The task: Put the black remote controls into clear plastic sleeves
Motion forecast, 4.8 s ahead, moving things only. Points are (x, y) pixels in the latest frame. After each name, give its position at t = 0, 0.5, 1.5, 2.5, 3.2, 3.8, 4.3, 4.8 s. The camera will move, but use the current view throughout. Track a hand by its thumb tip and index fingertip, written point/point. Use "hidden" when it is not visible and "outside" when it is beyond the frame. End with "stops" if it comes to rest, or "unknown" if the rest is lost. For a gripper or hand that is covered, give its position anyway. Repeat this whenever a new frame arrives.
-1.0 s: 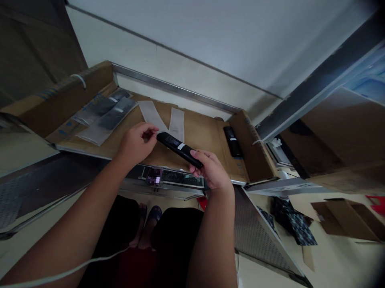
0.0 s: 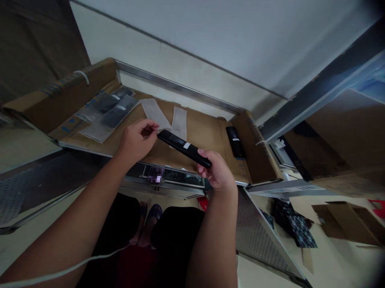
black remote control with white label: (184, 148) (181, 147) (170, 140) (163, 131) (157, 135) (160, 139) stops
clear plastic sleeve: (156, 114) (155, 115) (159, 122) (159, 126) (156, 135) (161, 141) stops
left hand: (156, 132)/(159, 128) (158, 133)/(160, 128) (166, 137)/(166, 135) (171, 142)/(167, 140) (159, 143)/(161, 138) (152, 137)/(156, 135) (151, 137)/(155, 137) (170, 166)/(167, 172)
right hand: (197, 149)/(199, 162) (192, 146)/(194, 158) (174, 141)/(177, 139) (167, 140)/(172, 136) (167, 151)/(167, 147) (180, 166)/(177, 161) (182, 168)/(178, 163) (183, 169)/(179, 159)

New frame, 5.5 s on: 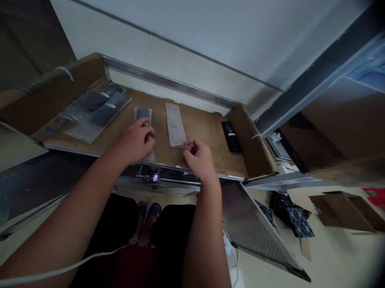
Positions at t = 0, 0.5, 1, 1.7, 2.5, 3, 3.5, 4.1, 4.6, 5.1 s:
black remote control with white label: (144, 126) (119, 114) stops
clear plastic sleeve: (144, 133) (117, 117) stops
black remote control with white label: (231, 137) (231, 137) (229, 136) (221, 133) (204, 165) (201, 156) (183, 147) (174, 132) (170, 131) (170, 126)
clear plastic sleeve: (176, 126) (176, 126) (176, 126) (176, 126) (175, 125) (164, 122) (164, 122) (169, 122) (168, 119) (169, 122)
left hand: (150, 136)/(154, 135) (136, 126)/(134, 121) (154, 123)/(155, 119) (164, 137)/(170, 133) (172, 145)/(173, 147) (172, 143)/(174, 144) (172, 139)/(173, 140) (172, 137)/(172, 139) (165, 130)/(165, 130) (169, 134)/(167, 136)
right hand: (186, 152)/(183, 147) (190, 147)/(188, 142) (223, 143)/(231, 140) (217, 138)/(219, 141) (214, 164)/(205, 161) (211, 155)/(202, 155) (188, 147)/(185, 138) (177, 131)/(178, 136) (172, 136)/(181, 136) (173, 133)/(182, 137)

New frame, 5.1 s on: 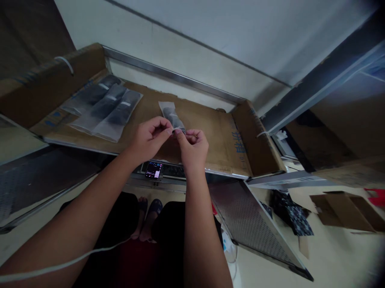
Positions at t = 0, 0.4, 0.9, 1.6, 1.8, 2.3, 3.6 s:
black remote control with white label: (174, 122) (171, 120) (166, 120) (164, 120) (165, 121) (165, 123) (166, 119)
clear plastic sleeve: (172, 118) (170, 119) (166, 120) (164, 121) (165, 124) (165, 126) (166, 121)
left hand: (173, 130)/(170, 131) (177, 141)/(176, 143) (167, 143)/(172, 138) (161, 137)/(162, 134) (160, 146)/(161, 145) (167, 143)/(163, 150) (167, 142)/(171, 143)
right hand: (177, 129)/(186, 133) (178, 139)/(182, 134) (173, 139)/(172, 134) (171, 144)/(168, 140) (172, 146)/(168, 144) (178, 141)/(173, 145) (177, 139)/(172, 138)

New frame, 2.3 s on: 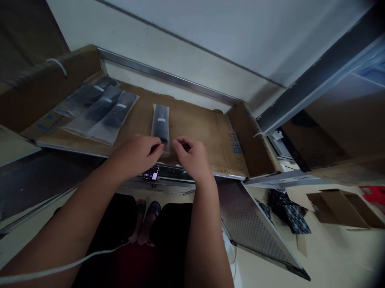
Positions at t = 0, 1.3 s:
left hand: (163, 145)/(159, 153) (164, 144)/(168, 144)

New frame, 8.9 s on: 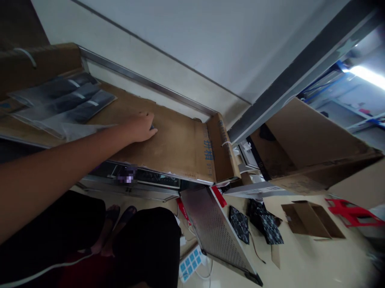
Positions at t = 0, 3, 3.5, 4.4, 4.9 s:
black remote control with white label: (149, 126) (152, 120) (149, 123) (147, 115) (143, 121)
clear plastic sleeve: (99, 130) (176, 134) (189, 138) (173, 148) (162, 145)
left hand: (156, 130)/(151, 121) (169, 129)/(172, 126) (137, 127)/(143, 117) (139, 123)/(141, 122) (143, 120)/(145, 128)

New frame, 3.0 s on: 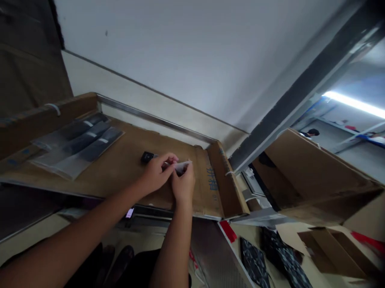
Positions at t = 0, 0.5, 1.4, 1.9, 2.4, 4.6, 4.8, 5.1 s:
black remote control with white label: (161, 162) (156, 160) (154, 152) (152, 163) (150, 160) (202, 176) stops
clear plastic sleeve: (181, 167) (193, 170) (178, 181) (167, 178) (130, 152) hidden (135, 153) (136, 156)
left hand: (175, 164)/(177, 161) (143, 160)/(149, 149) (145, 157)/(146, 155) (150, 156)/(151, 162) (131, 146)/(129, 145) unknown
right hand: (177, 165)/(186, 158) (206, 170)/(200, 165) (195, 173)/(197, 172) (182, 167)/(182, 167) (143, 164)/(147, 155) (197, 165)/(199, 164) unknown

